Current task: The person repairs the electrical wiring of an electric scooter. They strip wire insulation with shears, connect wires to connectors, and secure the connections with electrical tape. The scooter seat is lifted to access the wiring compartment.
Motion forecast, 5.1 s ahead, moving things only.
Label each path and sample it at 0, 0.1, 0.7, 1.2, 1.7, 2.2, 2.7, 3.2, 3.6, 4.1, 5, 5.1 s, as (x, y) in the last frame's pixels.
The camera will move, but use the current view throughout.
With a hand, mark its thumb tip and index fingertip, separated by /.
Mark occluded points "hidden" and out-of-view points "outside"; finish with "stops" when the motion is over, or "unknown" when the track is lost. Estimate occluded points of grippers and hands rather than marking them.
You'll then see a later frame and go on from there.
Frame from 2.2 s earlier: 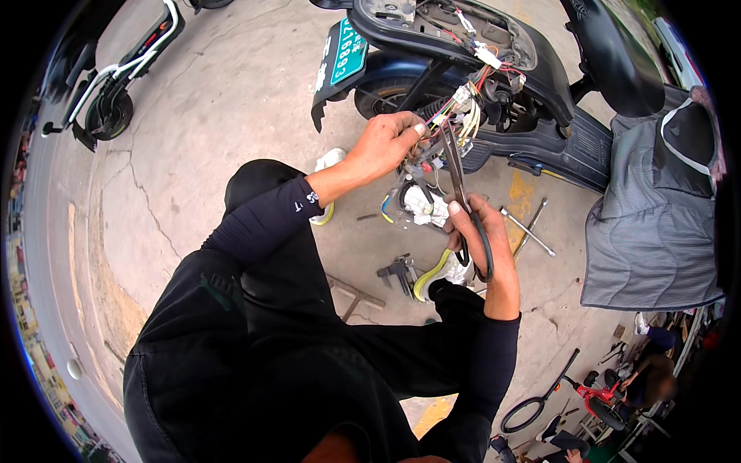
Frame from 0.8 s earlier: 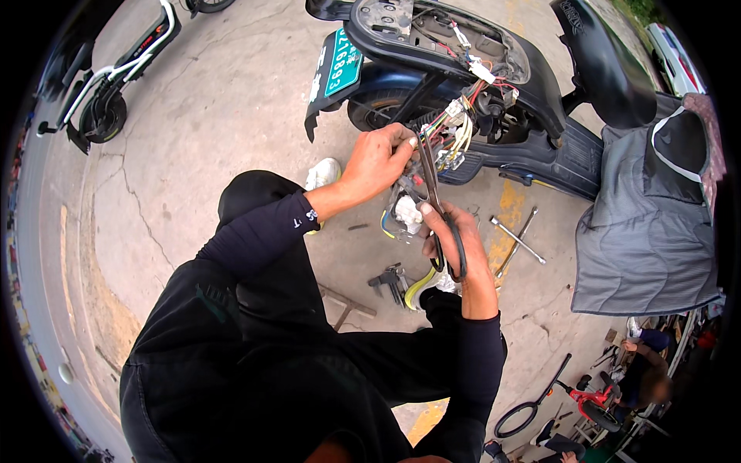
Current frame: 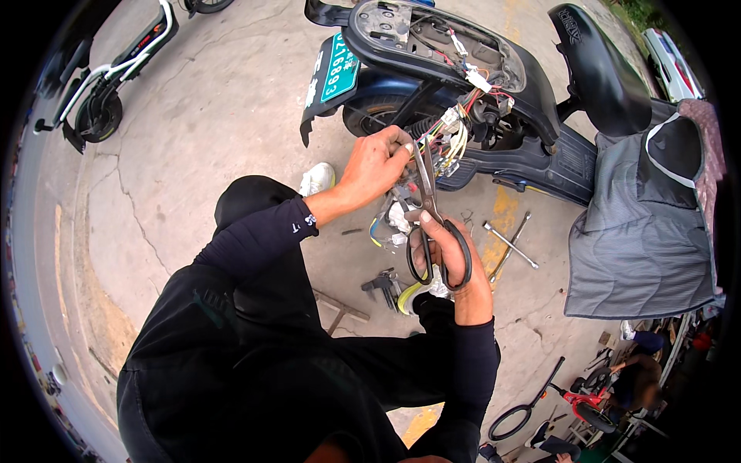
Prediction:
large metal shears: (431, 213) (430, 212) (433, 214) (433, 216) (431, 216) (431, 215) (428, 216) (430, 195) (442, 187) (463, 165) (453, 218) (451, 215)
short wire bundle with plugs: (388, 206) (389, 206) (392, 205) (392, 207) (392, 208) (394, 209) (394, 208) (388, 190) (404, 194) (413, 202) stops
right hand: (425, 213)/(409, 220) (426, 213)/(409, 220) (429, 215)/(410, 223) (428, 217)/(410, 224) (426, 215)/(409, 224) (427, 215)/(409, 223) (417, 221)/(421, 226) (428, 201)/(441, 198) (442, 193)/(461, 186) (446, 176)/(465, 185) (435, 219)/(452, 228) (433, 214)/(452, 223)

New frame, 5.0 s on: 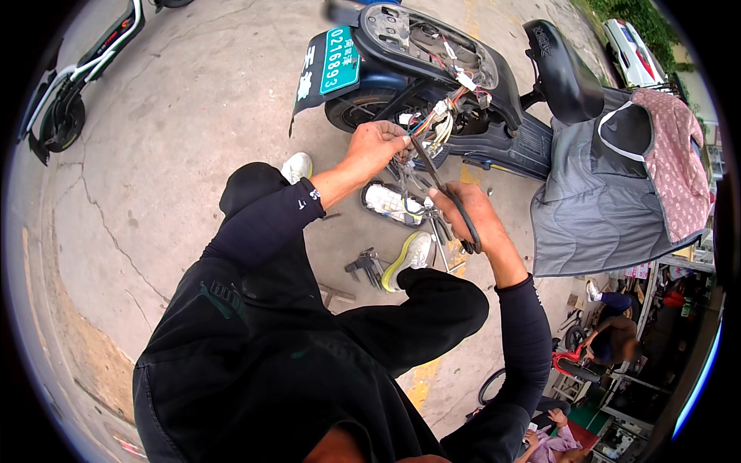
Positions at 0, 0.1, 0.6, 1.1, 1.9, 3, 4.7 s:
large metal shears: (443, 191) (442, 189) (472, 164) (452, 198) (442, 192) (456, 191) (445, 197)
left hand: (408, 140)/(406, 139) (408, 141)/(405, 140) (401, 140)/(400, 137) (400, 142)/(399, 143) (401, 140)/(398, 142) (395, 139)/(394, 133) (395, 142)/(389, 135)
right hand: (431, 192)/(442, 200) (429, 188)/(441, 196) (456, 168)/(467, 177) (442, 203)/(449, 218) (431, 195)/(441, 198) (447, 195)/(456, 205) (436, 193)/(453, 201)

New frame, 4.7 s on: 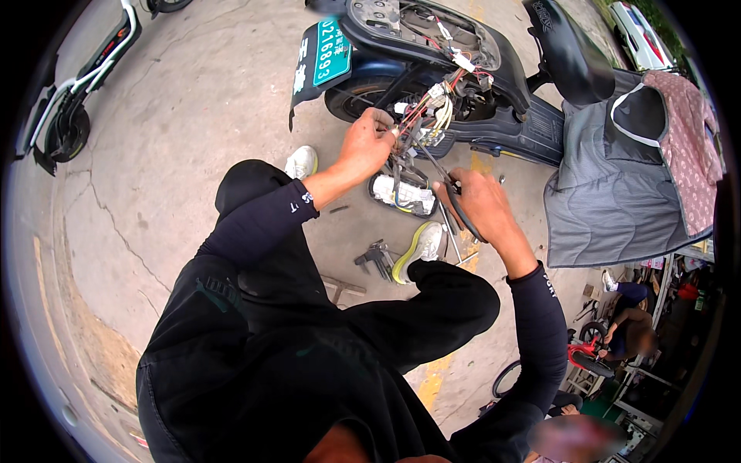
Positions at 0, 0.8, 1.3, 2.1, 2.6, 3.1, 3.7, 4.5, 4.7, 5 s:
large metal shears: (449, 188) (469, 221) (484, 255) (512, 206) (471, 222) (480, 191) (447, 140) (450, 140) (453, 142) (456, 143)
short wire bundle with plugs: (398, 171) (364, 210) (322, 265) (325, 248) stops
multicolored wiring harness with terminal block: (432, 113) (432, 120) (432, 120) (434, 129) (436, 128) (425, 131) (422, 136) (428, 138) stops
left hand: (395, 132)/(389, 125) (366, 180)/(365, 176) (335, 247)/(341, 240) (389, 133)/(383, 114) (420, 135)/(396, 126) (404, 140)/(394, 123) (403, 127)/(397, 127) (406, 141)/(407, 139) (394, 137)/(398, 143) (390, 146)/(397, 145)
right hand: (439, 184)/(458, 192) (468, 230)/(478, 230) (480, 248)/(471, 249) (503, 203)/(501, 201) (474, 238)/(476, 229) (470, 192)/(472, 190) (430, 135)/(434, 130) (427, 143)/(422, 130) (434, 141)/(427, 130) (438, 141)/(432, 133)

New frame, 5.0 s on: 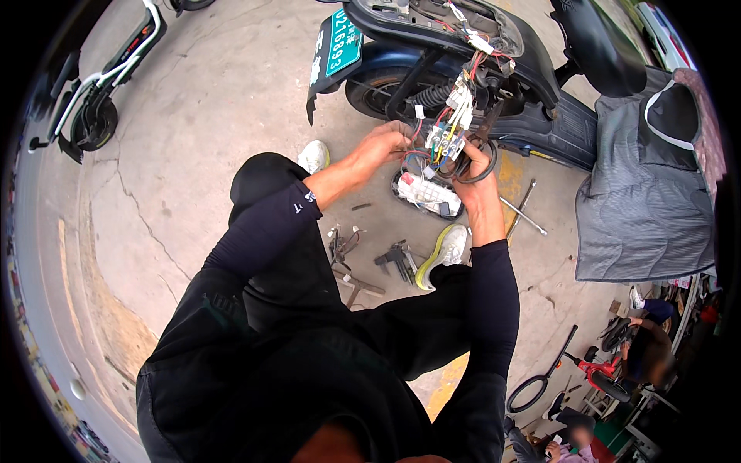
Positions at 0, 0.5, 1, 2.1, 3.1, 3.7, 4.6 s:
large metal shears: (480, 139) (484, 138) (508, 170) (520, 199) (511, 204) (463, 259) (461, 250)
multicolored wiring harness with terminal block: (448, 132) (448, 134) (468, 146) (473, 144) (464, 141) stops
small white connector: (419, 111) (396, 115) hidden (490, 192) (482, 195) (471, 184) (470, 187)
left hand: (408, 139)/(416, 139) (404, 132)/(403, 132) (422, 206)/(431, 199) (473, 193)/(470, 195) (461, 196)/(456, 189) (453, 182)/(447, 174) (451, 185)/(447, 178)
right hand: (461, 136)/(455, 127) (462, 135)/(456, 128) (492, 164)/(497, 156) (497, 193)/(508, 180) (501, 199)/(499, 190) (457, 263)/(437, 251) (455, 248)/(444, 258)

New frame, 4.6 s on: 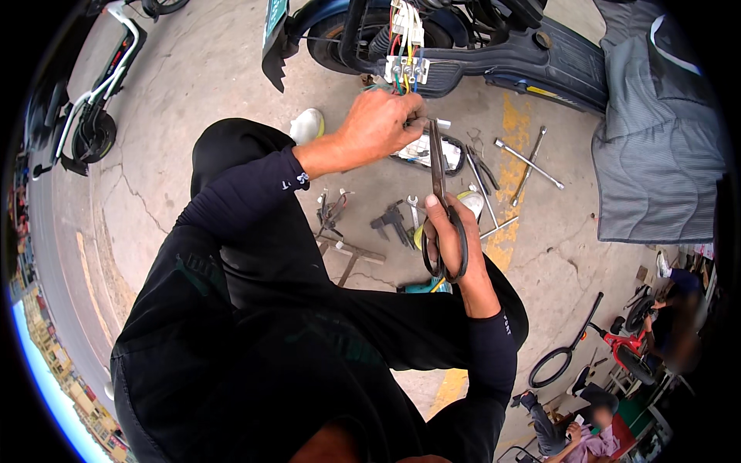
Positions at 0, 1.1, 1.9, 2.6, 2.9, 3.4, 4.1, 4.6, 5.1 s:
large metal shears: (440, 199) (443, 194) (443, 196) (498, 191) (492, 155) (476, 136) (477, 151) (459, 147) (457, 153)
multicolored wiring harness with terminal block: (406, 65) (408, 64) (409, 63) (413, 63) (414, 62) (421, 66) stops
left hand: (419, 124)/(414, 116) (423, 128)/(412, 121) (423, 126)/(414, 119) (424, 120)/(420, 116) (427, 122)/(424, 121) (432, 126)/(429, 127) (439, 113)/(440, 116) (438, 115)/(444, 116) (441, 121)/(441, 124)
right hand: (429, 196)/(422, 211) (432, 191)/(439, 208) (432, 192)/(439, 202) (485, 181)/(480, 189) (463, 149)/(482, 137) (441, 128)/(462, 117) (465, 154)/(486, 133) (459, 165)/(472, 139) (453, 166)/(466, 147)

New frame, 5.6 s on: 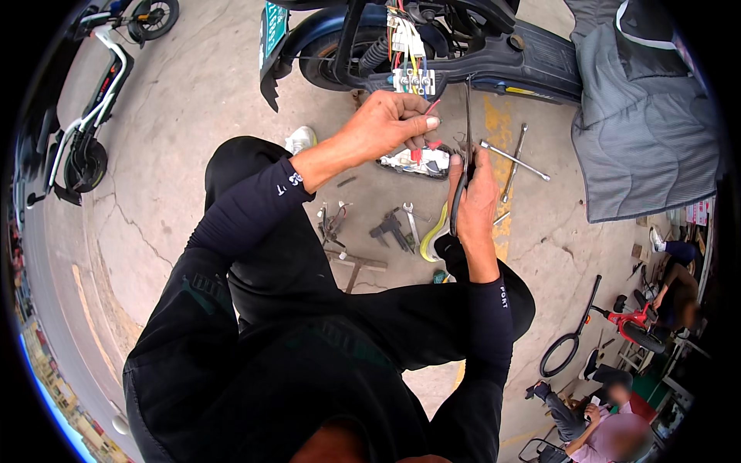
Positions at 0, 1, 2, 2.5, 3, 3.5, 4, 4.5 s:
large metal shears: (468, 156) (486, 126) (460, 152) (453, 147) (452, 148) (453, 151) (509, 163) (480, 157)
right hand: (456, 156)/(467, 144) (459, 133)/(469, 117) (459, 167)/(470, 140) (458, 163)/(464, 142) (454, 163)/(460, 145) (449, 165)/(457, 146) (496, 167)/(493, 150) (476, 167)/(486, 149)

